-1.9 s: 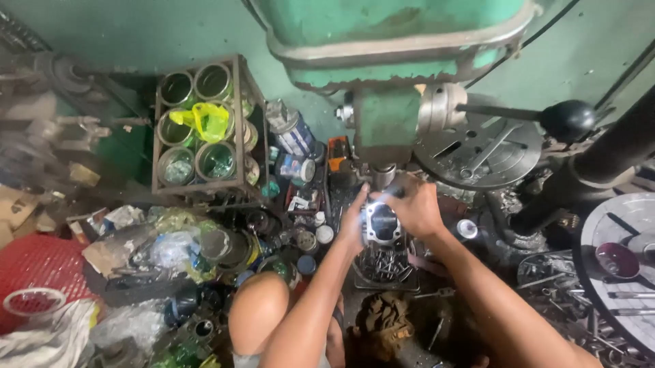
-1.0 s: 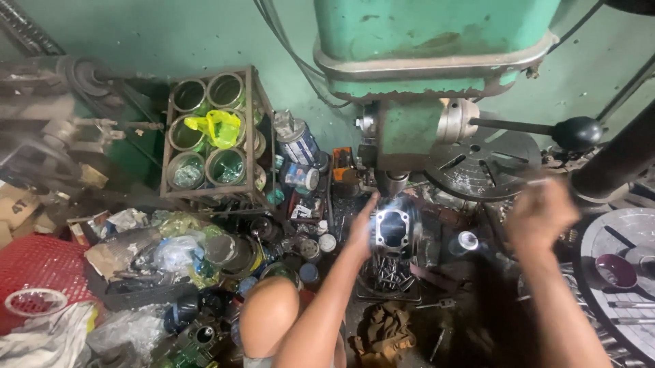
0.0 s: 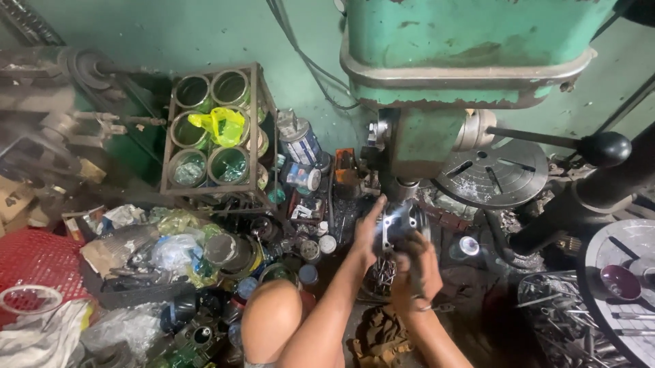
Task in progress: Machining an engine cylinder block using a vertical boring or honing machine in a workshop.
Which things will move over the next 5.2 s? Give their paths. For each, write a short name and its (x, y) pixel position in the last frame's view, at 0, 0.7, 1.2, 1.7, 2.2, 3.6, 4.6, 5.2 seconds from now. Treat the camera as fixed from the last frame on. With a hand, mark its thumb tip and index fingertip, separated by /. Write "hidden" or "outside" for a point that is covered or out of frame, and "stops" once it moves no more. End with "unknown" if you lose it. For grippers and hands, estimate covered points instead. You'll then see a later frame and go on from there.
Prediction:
finned metal engine cylinder block: (401, 227) (402, 231) (400, 233) (401, 232) (403, 235) (413, 238) (412, 232) (414, 232)
long flat metal file: (413, 266) (451, 208) (455, 226) (478, 221) (448, 186) hidden hidden hidden
left hand: (383, 198)/(394, 218) (388, 196)/(389, 203) (396, 194)/(395, 202) (393, 198)/(393, 213) (396, 198)/(396, 216) (375, 202)/(361, 192) (403, 187)/(395, 196) (403, 195)/(404, 204)
right hand: (405, 254)/(404, 239) (472, 205)/(468, 217) (454, 208)/(435, 215) (492, 201)/(487, 218) (459, 164)/(450, 175) (424, 246)/(416, 236) (418, 220)/(430, 223) (421, 219)/(431, 221)

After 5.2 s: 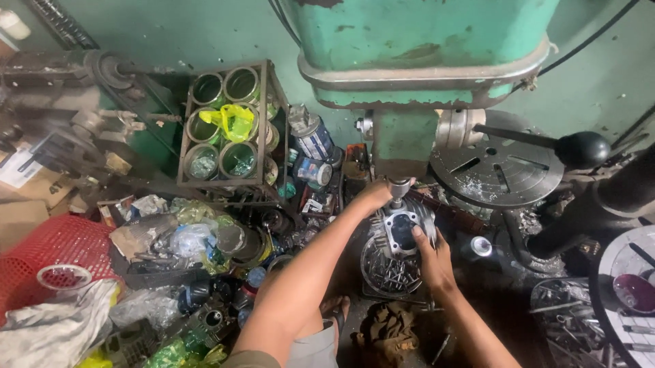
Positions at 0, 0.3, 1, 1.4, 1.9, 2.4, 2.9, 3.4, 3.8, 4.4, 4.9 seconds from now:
left hand: (397, 192)/(399, 201) (406, 183)/(407, 192) (398, 193)/(396, 193) (408, 183)/(408, 187) (402, 188)/(407, 193) (400, 187)/(404, 190) (421, 180)/(410, 182) (425, 177)/(412, 177) (418, 184)/(408, 186) (422, 186)/(409, 184) (419, 178)/(407, 183)
right hand: (400, 217)/(419, 219) (409, 223)/(411, 224) (415, 217)/(417, 217) (417, 218)/(423, 218) (418, 218)/(426, 218) (417, 218)/(427, 220) (413, 217)/(425, 217) (416, 219)/(429, 221) (417, 217)/(425, 216) (417, 221)/(434, 222) (416, 215)/(426, 219)

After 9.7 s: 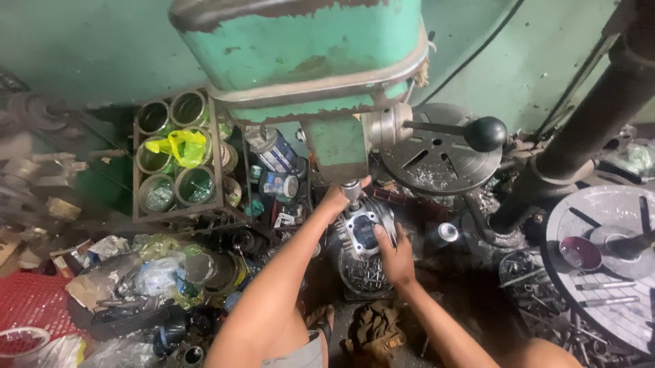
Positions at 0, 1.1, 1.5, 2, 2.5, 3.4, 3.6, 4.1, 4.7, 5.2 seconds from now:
left hand: (380, 176)/(366, 177) (377, 178)/(366, 180) (375, 180)/(361, 183) (372, 182)/(363, 187) (366, 187)/(364, 183) (373, 177)/(364, 181) (375, 180)/(364, 181) (376, 174)/(372, 183) (365, 191)/(362, 183) (373, 178)/(369, 180)

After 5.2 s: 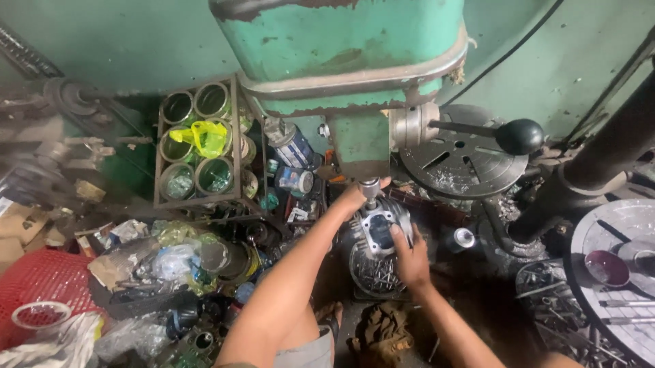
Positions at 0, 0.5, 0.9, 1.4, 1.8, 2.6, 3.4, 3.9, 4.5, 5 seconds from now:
left hand: (392, 178)/(387, 181) (398, 182)/(387, 185) (398, 181)/(386, 181) (394, 184)/(386, 186) (360, 199)/(353, 200) (604, 289)/(614, 263) (605, 287)/(588, 266) (611, 291)/(593, 265) (606, 286)/(620, 272) (557, 290)/(564, 258)
right hand: (384, 217)/(408, 219) (384, 218)/(405, 219) (385, 216)/(404, 218) (384, 220)/(408, 223) (394, 223)/(413, 224) (407, 228)/(420, 223) (409, 230)/(422, 224) (407, 231)/(420, 226) (409, 230)/(423, 227) (392, 226)/(416, 229)

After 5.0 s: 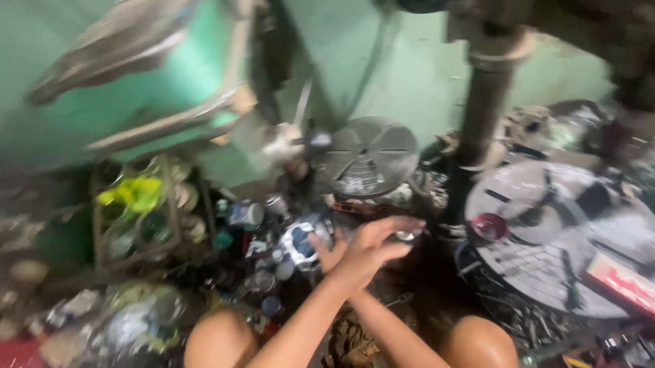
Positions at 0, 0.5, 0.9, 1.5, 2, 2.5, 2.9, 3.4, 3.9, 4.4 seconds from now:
left hand: (413, 249)/(418, 222) (264, 222)/(279, 231) (263, 229)/(285, 236) (268, 231)/(285, 246) (300, 200)/(302, 195) (298, 185)/(306, 200) (296, 182)/(302, 198) (295, 182)/(304, 203) (299, 186)/(302, 203) (299, 186)/(301, 201)
right hand: (309, 233)/(339, 230) (299, 230)/(327, 230) (288, 229)/(320, 229) (289, 229)/(322, 228) (287, 224)/(320, 224) (291, 224)/(320, 222) (290, 225)/(317, 221) (296, 228)/(325, 225) stops

